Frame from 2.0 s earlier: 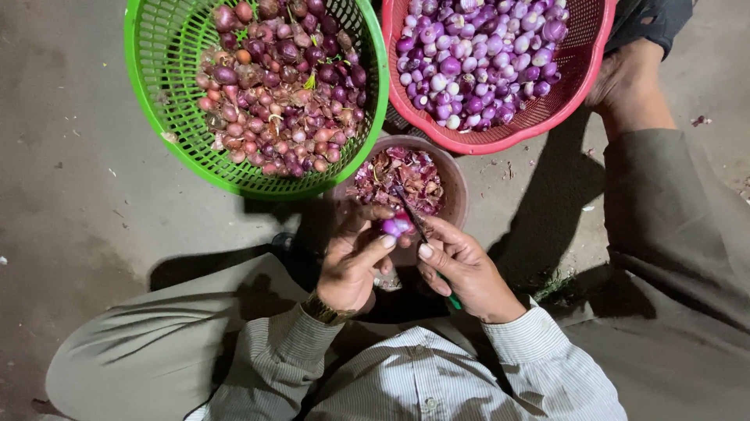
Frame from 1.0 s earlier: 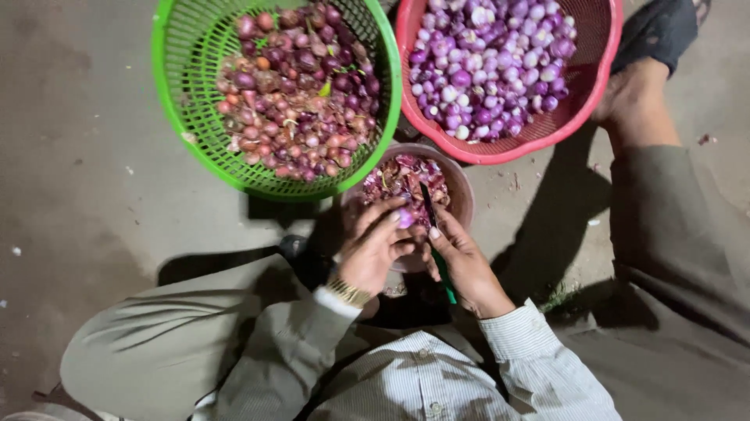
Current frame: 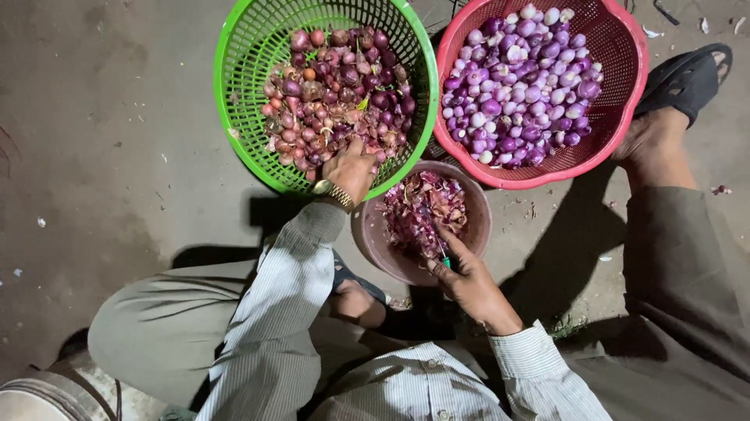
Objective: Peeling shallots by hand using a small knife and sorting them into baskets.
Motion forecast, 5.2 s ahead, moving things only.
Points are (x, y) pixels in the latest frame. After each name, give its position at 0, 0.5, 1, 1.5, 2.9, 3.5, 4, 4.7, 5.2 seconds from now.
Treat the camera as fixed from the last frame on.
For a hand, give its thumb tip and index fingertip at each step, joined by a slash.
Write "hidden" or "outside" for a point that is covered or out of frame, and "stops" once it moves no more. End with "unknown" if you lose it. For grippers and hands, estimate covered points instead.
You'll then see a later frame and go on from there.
small pinkish shallot: hidden (369, 158) (409, 227) (415, 231) (420, 242) (426, 241) (414, 231) (420, 243) (424, 241)
left hand: (377, 167)/(376, 165) (377, 171)/(381, 146) (413, 232)/(416, 209) (415, 239)/(413, 218) (437, 247)/(422, 235) (421, 247)/(421, 230) (415, 237)/(412, 221) (434, 256)/(420, 242) (419, 247)/(415, 230)
right hand: (432, 269)/(436, 222) (437, 264)/(444, 223) (458, 260)/(447, 219) (462, 260)/(452, 226) (442, 271)/(432, 240) (450, 262)/(441, 239) (454, 262)/(445, 227) (441, 271)/(433, 239) (449, 259)/(445, 242)

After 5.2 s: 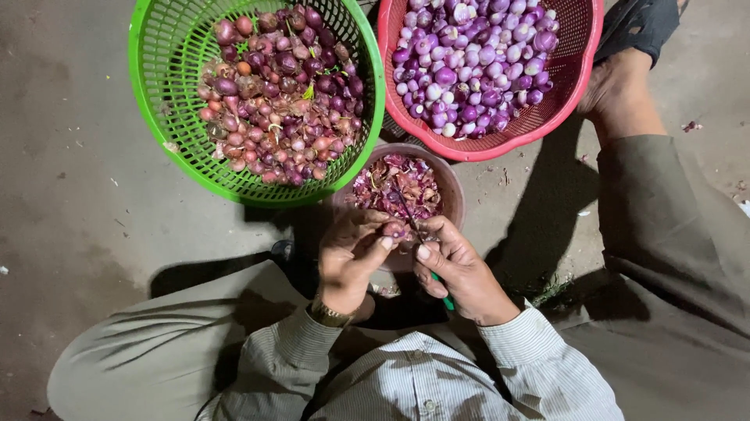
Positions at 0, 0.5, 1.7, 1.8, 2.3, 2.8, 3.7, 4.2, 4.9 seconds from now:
left hand: (390, 239)/(384, 222) (382, 234)/(380, 207) (396, 239)/(390, 217) (396, 239)/(391, 218) (385, 232)/(389, 210) (390, 237)/(386, 218) (384, 232)/(386, 205) (387, 231)/(388, 210) (386, 231)/(376, 211)
right hand: (423, 247)/(417, 229) (424, 252)/(417, 216) (430, 258)/(419, 219) (429, 259)/(419, 219) (427, 253)/(416, 218) (424, 258)/(412, 221) (428, 253)/(417, 218) (429, 247)/(419, 212) (417, 261)/(415, 205)

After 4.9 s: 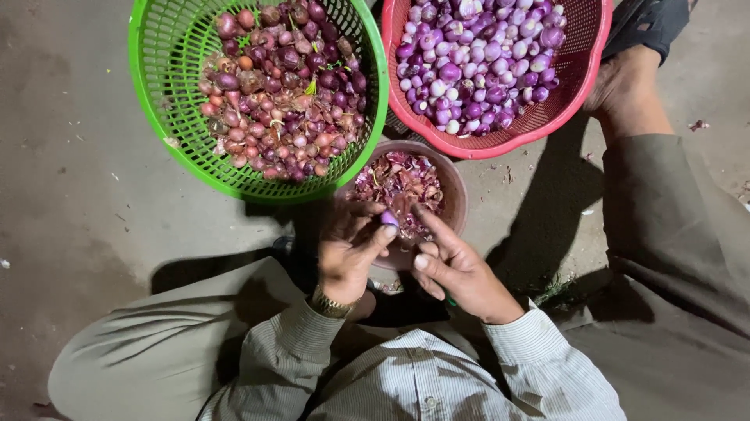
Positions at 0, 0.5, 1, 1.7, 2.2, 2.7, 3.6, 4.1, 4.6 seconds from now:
small green-handled knife: (422, 243) (442, 264) (441, 214) (425, 237) (424, 249) (411, 251) (411, 244) (410, 243) (427, 242)
small pinkish shallot: (389, 220) (448, 171) hidden hidden hidden hidden hidden hidden hidden
sprouted purple shallot: hidden hidden hidden (309, 88) (394, 230) (387, 226) (390, 237) (388, 239) (404, 230)
left hand: (388, 230)/(378, 211) (444, 191)/(428, 146) (311, 83)/(309, 65) (321, 99)/(307, 70) (400, 246)/(395, 218) (392, 245)/(379, 215) (412, 242)/(387, 228) (417, 231)/(400, 235) (402, 238)/(400, 218)
right hand: (418, 260)/(417, 204) (435, 227)/(427, 205) (420, 242)/(420, 206) (420, 243)/(416, 206) (431, 255)/(413, 221) (421, 277)/(406, 227) (420, 267)/(409, 230) (420, 260)/(409, 237) (429, 249)/(420, 227)

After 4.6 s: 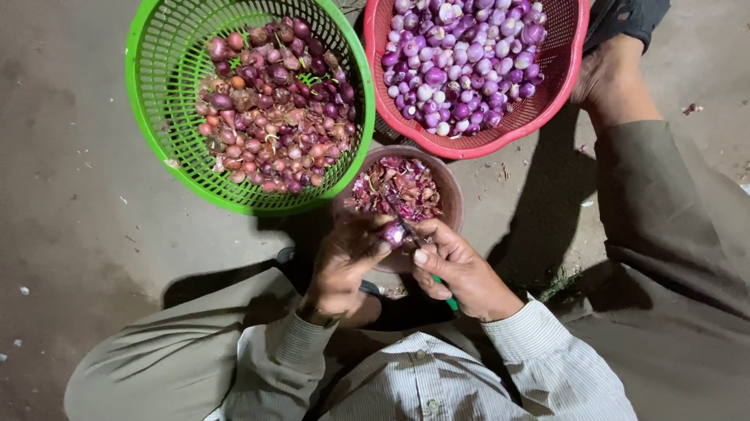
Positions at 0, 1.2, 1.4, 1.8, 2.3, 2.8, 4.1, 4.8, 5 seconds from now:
sprouted purple shallot: (393, 234) (370, 232) (376, 235) (391, 241) (391, 238) (382, 227) (390, 234) stops
left hand: (391, 242)/(389, 222) (381, 232)/(369, 212) (392, 239)/(378, 218) (404, 250)/(386, 237) (387, 245)/(379, 221) (380, 242)/(375, 214) (383, 241)/(378, 223) stops
right hand: (419, 252)/(410, 230) (418, 265)/(404, 219) (415, 269)/(400, 224) (412, 259)/(402, 233) (422, 245)/(416, 225) (427, 250)/(408, 211) (422, 258)/(405, 220) (427, 246)/(411, 214) (432, 236)/(416, 203)

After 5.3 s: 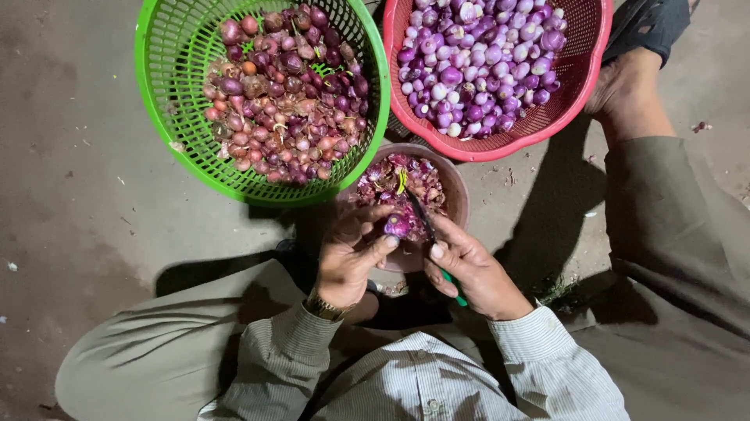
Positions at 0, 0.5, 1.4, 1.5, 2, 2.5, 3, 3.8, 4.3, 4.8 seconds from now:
small green-handled knife: (432, 240) (415, 243) (424, 245) (427, 244) (424, 247) (430, 249) (423, 250) (458, 230) (437, 226) (423, 234)
left hand: (392, 240)/(386, 214) (405, 245)/(383, 223) (395, 243)/(388, 219) (394, 248)/(388, 221) (396, 249)/(392, 230) (391, 242)/(387, 220) (400, 243)/(389, 222) (401, 150)/(396, 129) (308, 71)/(301, 57) (294, 84)/(295, 76)
right hand: (435, 250)/(426, 208) (426, 263)/(411, 228) (429, 257)/(417, 222) (431, 251)/(421, 216) (433, 257)/(419, 219) (439, 251)/(427, 207) (431, 258)/(419, 217) (446, 223)/(446, 241) (417, 243)/(422, 256) (411, 256)/(414, 200)

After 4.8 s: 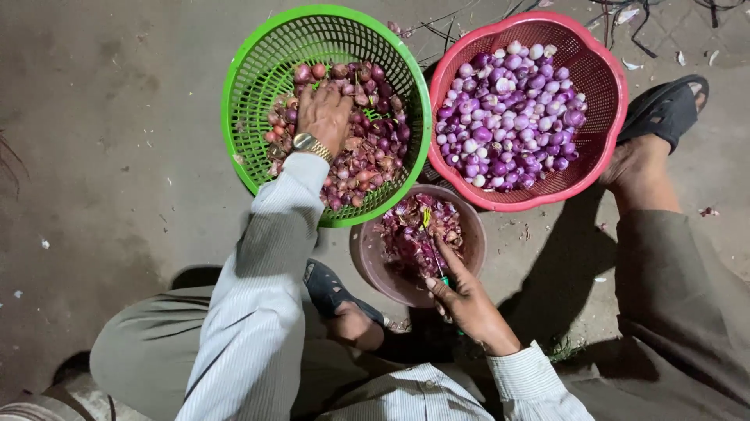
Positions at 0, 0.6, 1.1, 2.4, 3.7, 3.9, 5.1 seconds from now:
small green-handled knife: (443, 267) (439, 281) (426, 285) (439, 282) (430, 279) (435, 283) (426, 273)
left hand: (340, 114)/(342, 107) (424, 269)/(420, 243) (411, 276)/(402, 254) (423, 279)/(412, 262) (429, 278)/(410, 259) (431, 278)/(415, 263) (423, 273)/(407, 251)
right hand: (429, 285)/(438, 233) (449, 288)/(434, 253) (437, 312)/(428, 266) (442, 285)/(438, 259) (439, 299)/(431, 260) (438, 295)/(431, 265) (438, 303)/(434, 258)

